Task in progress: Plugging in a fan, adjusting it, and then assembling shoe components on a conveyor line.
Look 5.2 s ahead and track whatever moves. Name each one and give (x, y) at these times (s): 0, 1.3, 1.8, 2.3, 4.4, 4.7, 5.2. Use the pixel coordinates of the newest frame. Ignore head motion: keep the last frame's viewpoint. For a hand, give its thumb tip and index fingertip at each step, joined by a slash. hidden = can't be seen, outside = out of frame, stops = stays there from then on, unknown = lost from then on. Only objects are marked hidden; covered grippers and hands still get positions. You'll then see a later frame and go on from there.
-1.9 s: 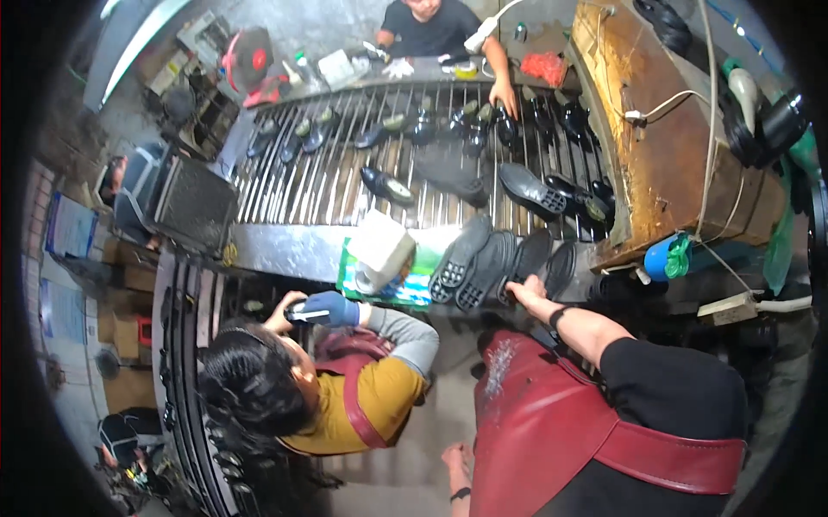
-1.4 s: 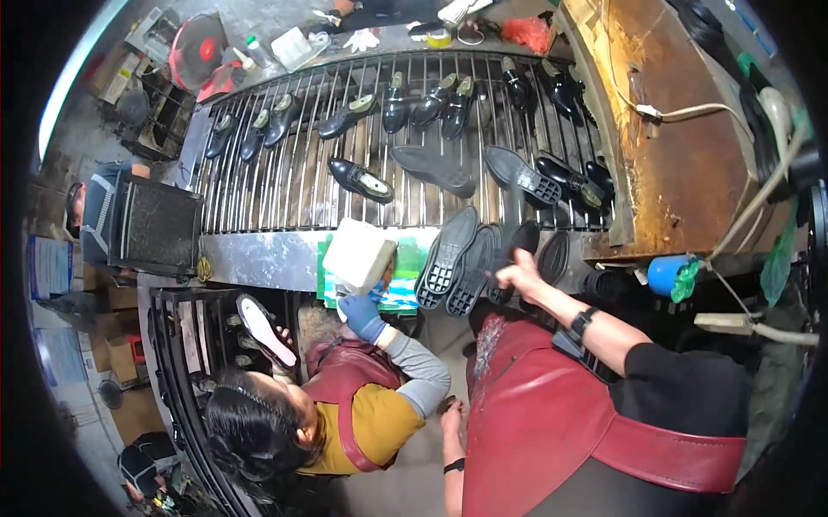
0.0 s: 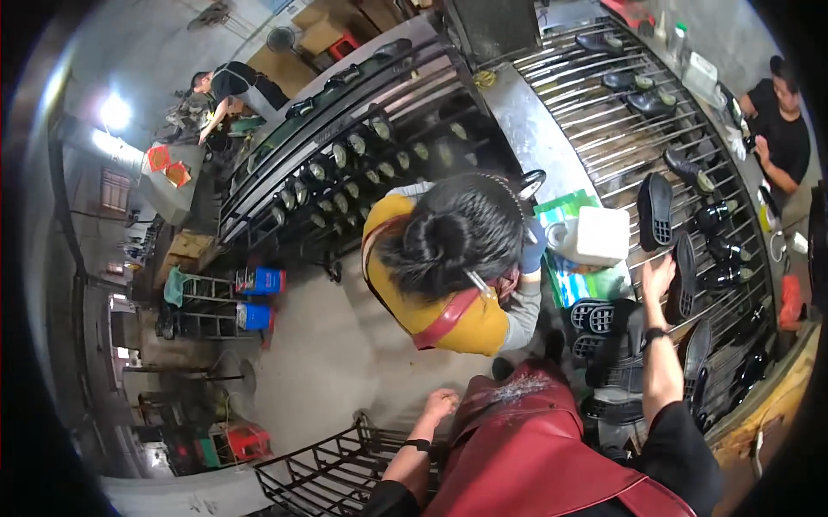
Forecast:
black rubber sole: (622, 409) (622, 409) (622, 409) (622, 409) (623, 402) (621, 398) (638, 397)
left hand: (455, 396)/(455, 393) (470, 361)/(473, 358) (467, 377)/(469, 375) (470, 376)/(471, 375) (449, 376)/(451, 373) (434, 382)/(435, 380) (446, 381)/(449, 378)
right hand: (650, 264)/(669, 254) (578, 428)/(577, 426) (582, 422)/(580, 420) (580, 426)/(579, 424) (599, 394)/(607, 405) (589, 385)/(606, 407) (622, 430)/(626, 403)

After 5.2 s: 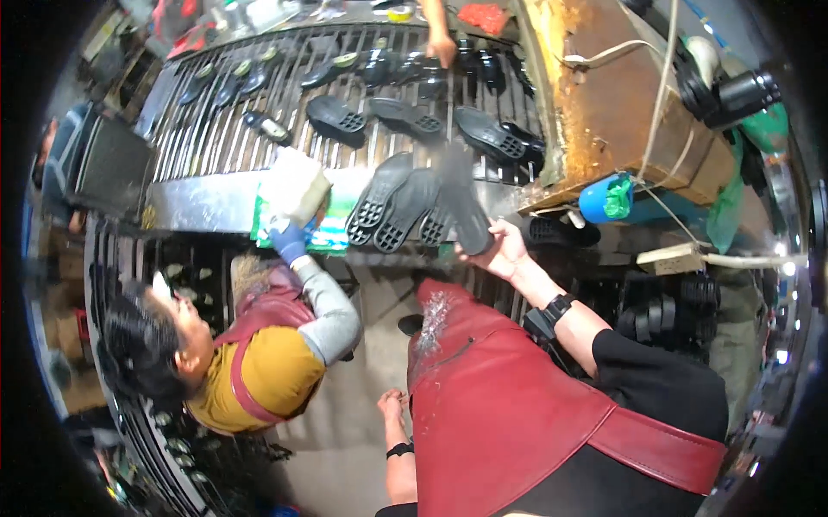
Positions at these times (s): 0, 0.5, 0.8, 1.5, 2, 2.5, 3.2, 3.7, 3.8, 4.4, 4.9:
black rubber sole: (462, 200) (340, 120) (280, 85) (285, 123) stops
left hand: (396, 391)/(394, 387) (401, 387)/(400, 384) (423, 408)/(423, 406) (411, 407)/(408, 406) (373, 373)/(372, 370) (370, 379)/(374, 382) (368, 376)/(370, 375) (381, 374)/(381, 370) stops
right hand: (493, 226)/(466, 214) (383, 126)/(349, 131) (282, 106)/(290, 94) (285, 146)/(292, 123) (476, 282)/(481, 282) (480, 296)/(485, 297) (462, 273)/(467, 275) (473, 277)/(477, 281) stops

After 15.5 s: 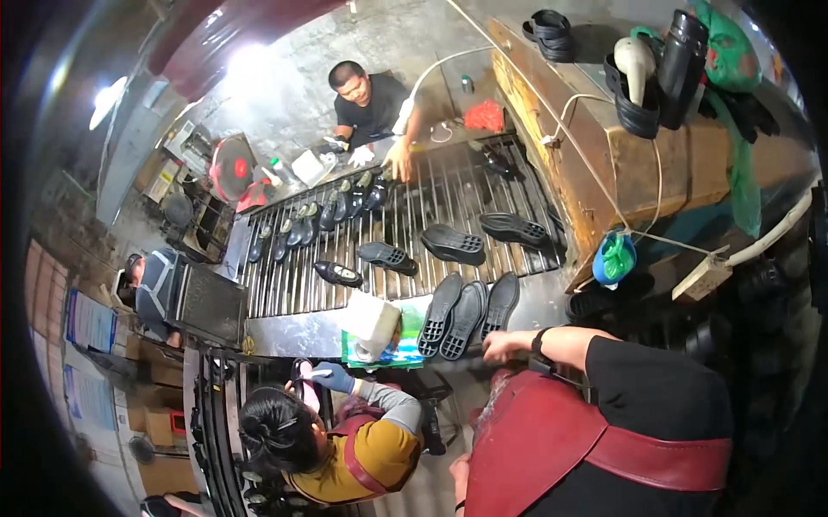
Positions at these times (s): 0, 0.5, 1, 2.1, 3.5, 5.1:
black rubber sole: (499, 305) (499, 305) (499, 305) (500, 293) (336, 268) hidden
left hand: (466, 455)/(468, 453) (472, 467)/(474, 467) (471, 464)/(473, 463) (477, 438)/(476, 436) (502, 477)/(502, 476) outside
right hand: (490, 365)/(489, 363) (537, 367)/(543, 366) (523, 346)/(527, 346) (493, 329)/(515, 306) (351, 281)/(349, 261) (464, 437)/(463, 435)

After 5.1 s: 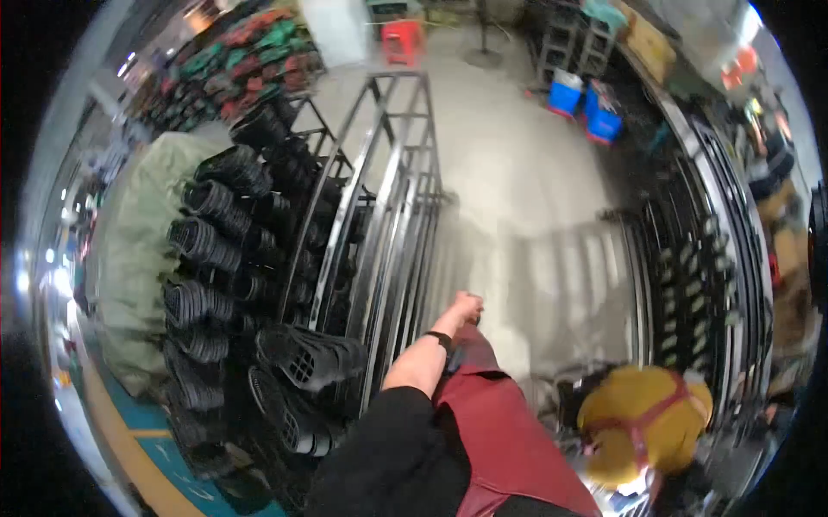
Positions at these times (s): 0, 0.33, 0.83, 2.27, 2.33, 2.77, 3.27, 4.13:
bunch of glossy black shoes: hidden hidden hidden (728, 261) (728, 261) (731, 281) (740, 323) (747, 350)
left hand: (480, 302)/(480, 303) (474, 241)/(473, 242) (617, 152)/(617, 148) (714, 224)/(714, 225) (710, 238)/(711, 237) (709, 266)/(714, 247) (721, 320)/(730, 304) (688, 218)/(692, 207)
right hand: (542, 423)/(541, 420) (555, 315)/(555, 312) (589, 184)/(607, 162) (694, 228)/(688, 236) (705, 263)/(702, 270) (718, 308)/(721, 328) (718, 354)/(717, 372) (710, 269)/(715, 275)

